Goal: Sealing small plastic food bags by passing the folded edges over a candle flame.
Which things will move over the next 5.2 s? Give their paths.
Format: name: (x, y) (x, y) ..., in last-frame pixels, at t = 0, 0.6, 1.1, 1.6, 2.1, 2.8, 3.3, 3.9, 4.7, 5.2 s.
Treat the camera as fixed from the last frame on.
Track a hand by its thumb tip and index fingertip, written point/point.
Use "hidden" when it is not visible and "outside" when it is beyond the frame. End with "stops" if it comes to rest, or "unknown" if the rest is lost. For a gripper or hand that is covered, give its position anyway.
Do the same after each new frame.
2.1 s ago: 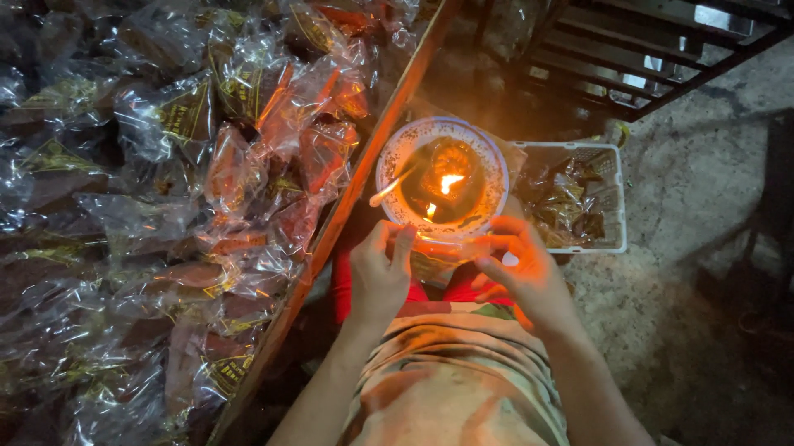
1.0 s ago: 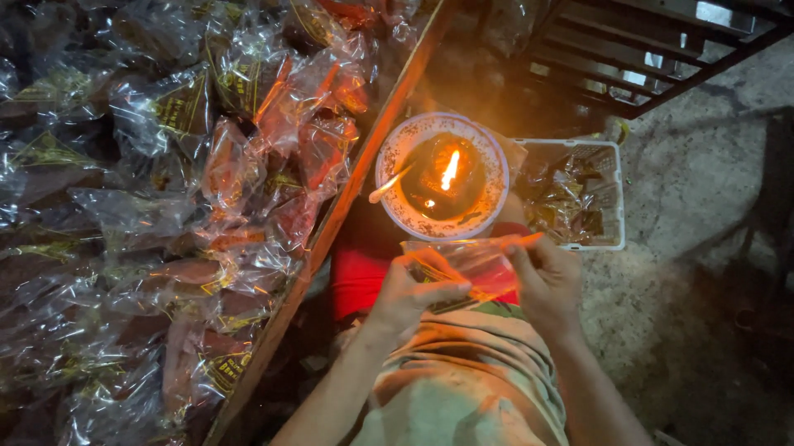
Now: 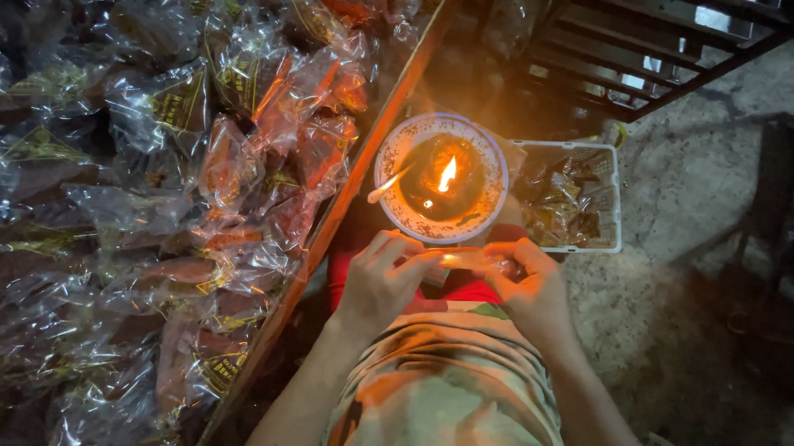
clear food bag with yellow label: (452, 264) (462, 265) (443, 216) (458, 242) (507, 277) hidden hidden hidden hidden hidden
clear bag of brown food: (226, 164) (226, 164) (226, 164) (226, 164) (226, 164) (438, 268) (464, 287) (474, 260) (451, 271) (458, 241)
left hand: (430, 256)/(436, 258) (470, 274)/(459, 249) (447, 210)/(448, 240) (467, 266)/(465, 245) (451, 276)/(446, 221) (473, 298)/(449, 244) (453, 266)/(455, 272) (452, 261)/(455, 250) (427, 250)/(420, 259) (482, 254)/(462, 261)
right hand: (476, 272)/(491, 255) (482, 259)/(496, 259) (518, 250)/(516, 246) (464, 223)/(466, 239) (519, 255)/(514, 265) (463, 270)/(459, 275) (462, 276)/(468, 259) (483, 264)/(508, 213) (487, 258)/(493, 268) (516, 251)/(539, 251)

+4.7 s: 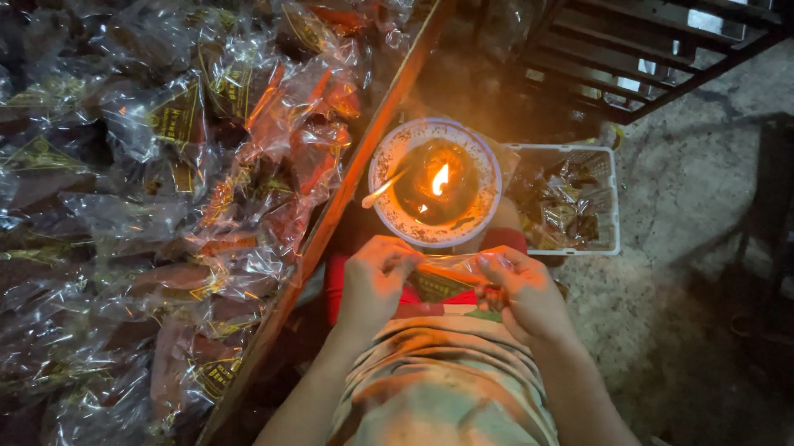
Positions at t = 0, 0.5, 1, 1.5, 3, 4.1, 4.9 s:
clear bag of brown food: (443, 275) (449, 245) (438, 225) (444, 247) hidden hidden hidden
clear bag of reddish-brown food: (316, 154) (316, 154) (316, 154) (316, 154) (421, 308) (450, 277) (445, 270)
left hand: (418, 254)/(412, 264) (472, 257)/(453, 265) (456, 225)/(452, 243) (466, 255)/(456, 255) (423, 302)/(415, 272) (423, 281)/(432, 275) (427, 257)/(421, 261)
right hand: (478, 262)/(484, 272) (504, 254)/(527, 254) (490, 242)/(493, 242) (448, 223)/(455, 237) (411, 332)/(422, 306) (477, 315)/(497, 252) (464, 273)/(480, 267)

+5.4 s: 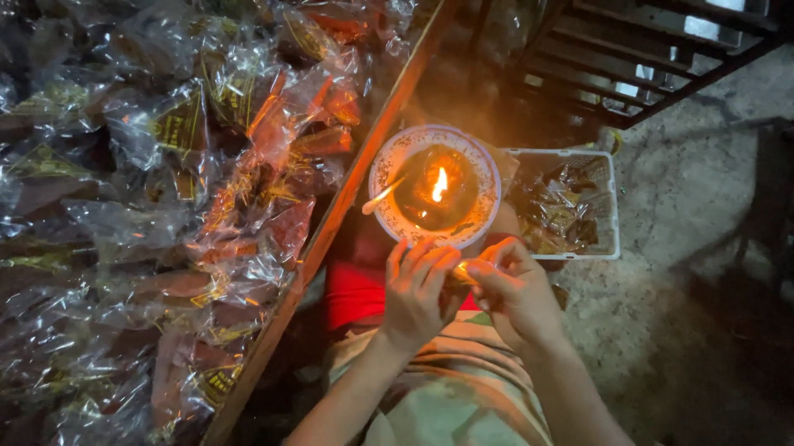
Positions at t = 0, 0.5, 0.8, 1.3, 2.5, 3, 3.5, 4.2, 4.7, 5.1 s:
clear bag of reddish-brown food: (457, 275) (433, 236) (448, 252) (463, 294) hidden hidden hidden hidden hidden hidden
clear food bag with yellow label: (272, 124) (272, 124) (272, 124) (272, 124) (469, 279) (475, 285) (475, 274) (450, 276) (442, 242) (435, 238)
left hand: (471, 288)/(458, 256) (450, 225)/(444, 254) (460, 251)/(452, 263) (467, 324)/(474, 261) (458, 286)/(455, 274) (463, 297)/(464, 273) (450, 283)/(454, 264) (424, 258)/(430, 254) (459, 261)/(450, 264) (439, 238)/(438, 241)
right hand: (470, 264)/(495, 275) (495, 250)/(498, 244) (459, 240)/(461, 242) (459, 281)/(456, 285) (485, 261)/(474, 288) (509, 247)/(510, 261) (502, 262)/(511, 258) (476, 271)/(493, 288) (531, 263)/(550, 282) (519, 262)/(526, 278)

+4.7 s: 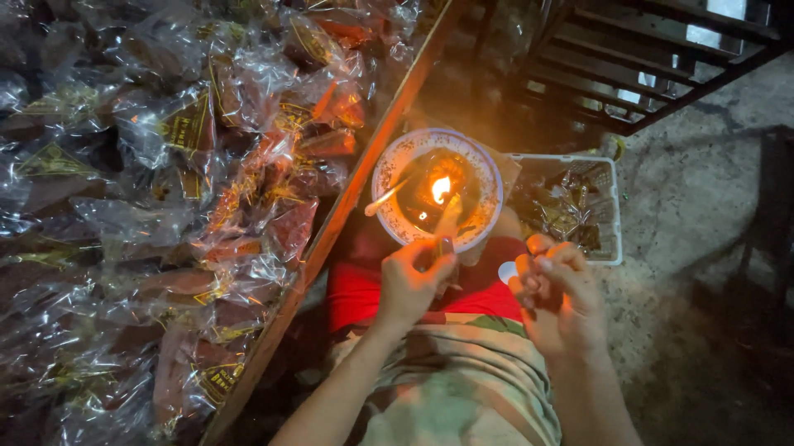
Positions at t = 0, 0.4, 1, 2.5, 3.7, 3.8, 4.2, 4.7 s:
clear food bag with yellow label: (445, 242) (438, 238) (462, 281) hidden hidden hidden hidden hidden
crinkled clear food bag: (319, 99) (319, 99) (319, 99) (441, 312) (478, 294) (475, 305) (470, 285) (460, 277)
left hand: (461, 261)/(453, 264) (442, 238)/(441, 241) (460, 303)/(464, 269) (444, 299)/(442, 310) (451, 298)/(453, 300) (447, 294)/(448, 287) (431, 276)/(436, 264) (424, 274)/(434, 272)
right hand: (534, 263)/(552, 282) (522, 262)/(528, 278) (470, 263)/(477, 284) (436, 301)/(439, 286) (473, 297)/(483, 289) (477, 303)/(476, 297) (507, 283)/(502, 288) (491, 273)/(487, 267)

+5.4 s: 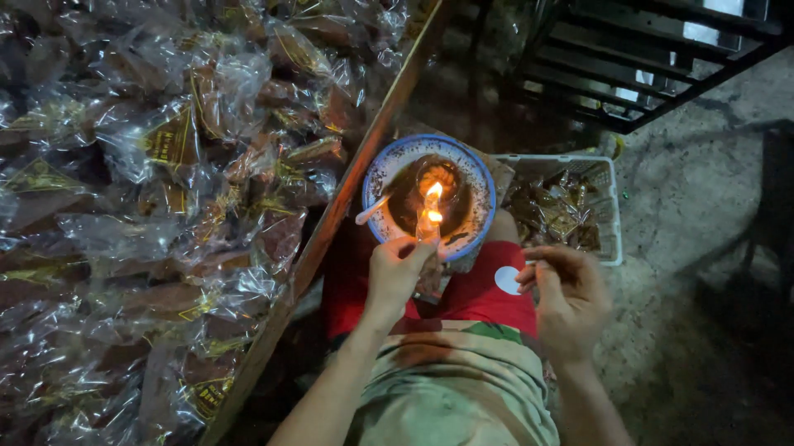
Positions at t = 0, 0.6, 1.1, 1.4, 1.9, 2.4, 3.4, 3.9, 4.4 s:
crinkled clear food bag: (428, 245) (450, 287) (478, 332) hidden hidden hidden hidden hidden hidden
clear food bag with triangular yellow label: (169, 139) (169, 139) (169, 139) (169, 139) (180, 149) (418, 284) (441, 349) (441, 365) (455, 364)
left hand: (440, 241)/(434, 261) (461, 316)/(461, 283) (455, 345)/(482, 284) (280, 179)/(269, 157) (191, 146)/(157, 138) (405, 265)/(399, 258) (449, 333)/(458, 315) (419, 275)/(412, 247) (450, 366)/(457, 361)
right hand: (546, 258)/(542, 253) (467, 271)/(470, 280) (470, 305)/(473, 304) (537, 280)/(522, 279) (509, 281)/(497, 278) (408, 324)/(423, 270) (481, 301)/(470, 307) (472, 379)/(470, 391) (478, 328)/(478, 344)

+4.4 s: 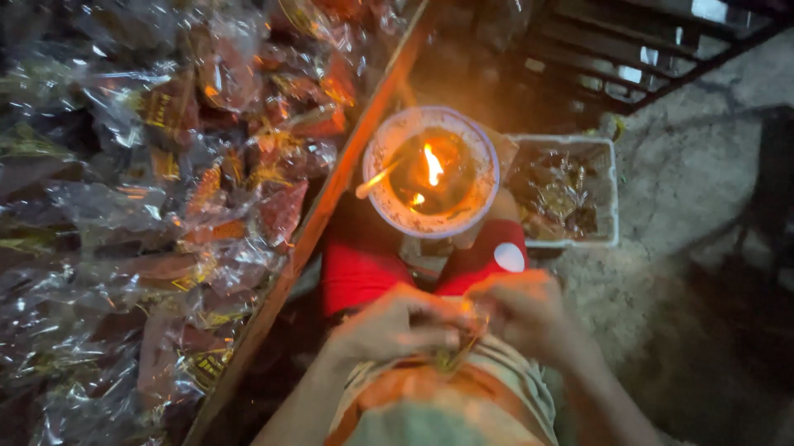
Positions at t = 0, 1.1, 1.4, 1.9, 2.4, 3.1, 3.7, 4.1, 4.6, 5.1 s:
clear food bag with triangular yellow label: (462, 332) (458, 286) (455, 274) (465, 254) (451, 263) (443, 240) (436, 217) (457, 259) (489, 301) hidden
brown food packet with yellow lettering: (169, 107) (169, 107) (169, 107) (169, 107) (169, 107) (169, 107) (169, 107) (169, 107) (169, 107) (167, 83)
left hand: (455, 336)/(462, 332) (440, 273)/(437, 242) (440, 270)/(439, 251) (426, 259)/(442, 257) (432, 254)/(433, 258) (456, 238)/(432, 259) (442, 199)/(410, 232) (459, 278)/(454, 258) (472, 293)/(473, 227) (134, 82)/(130, 62)
right hand: (484, 298)/(484, 314) (499, 283)/(501, 256) (474, 279)/(482, 256) (513, 258)/(498, 265) (475, 263)/(494, 273) (525, 258)/(536, 257) (489, 245)/(487, 242) (463, 237)/(464, 257) (495, 277)/(490, 276) (548, 265)/(545, 259)

